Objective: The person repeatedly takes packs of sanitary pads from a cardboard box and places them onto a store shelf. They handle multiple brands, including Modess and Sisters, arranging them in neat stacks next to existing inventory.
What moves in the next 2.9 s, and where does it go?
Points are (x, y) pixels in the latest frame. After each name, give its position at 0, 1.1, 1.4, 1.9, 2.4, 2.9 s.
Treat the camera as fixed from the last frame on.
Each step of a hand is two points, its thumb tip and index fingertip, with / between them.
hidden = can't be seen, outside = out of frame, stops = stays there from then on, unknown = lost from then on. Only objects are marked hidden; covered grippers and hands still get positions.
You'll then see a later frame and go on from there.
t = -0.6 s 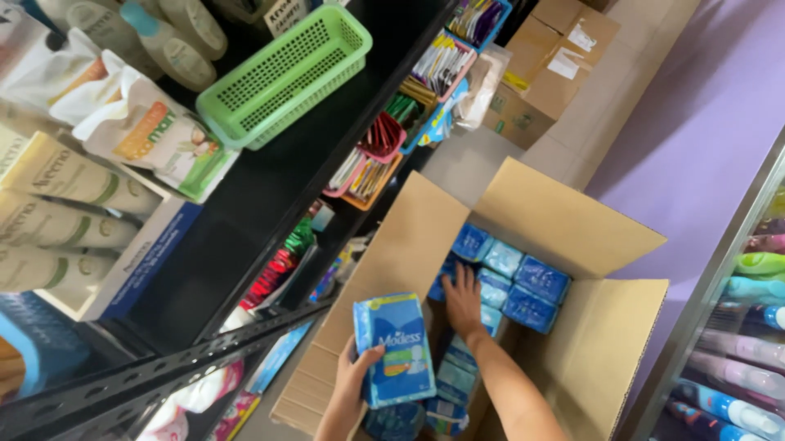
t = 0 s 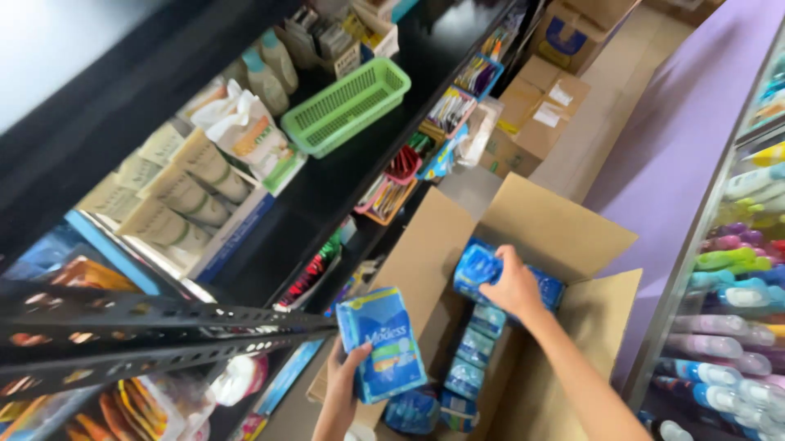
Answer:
blue Modess pad pack: (380, 344) outside outside outside hidden hidden
blue Modess pad pack: (482, 272) hidden hidden outside hidden hidden
left hand: (366, 346)/(364, 329) outside outside outside unknown

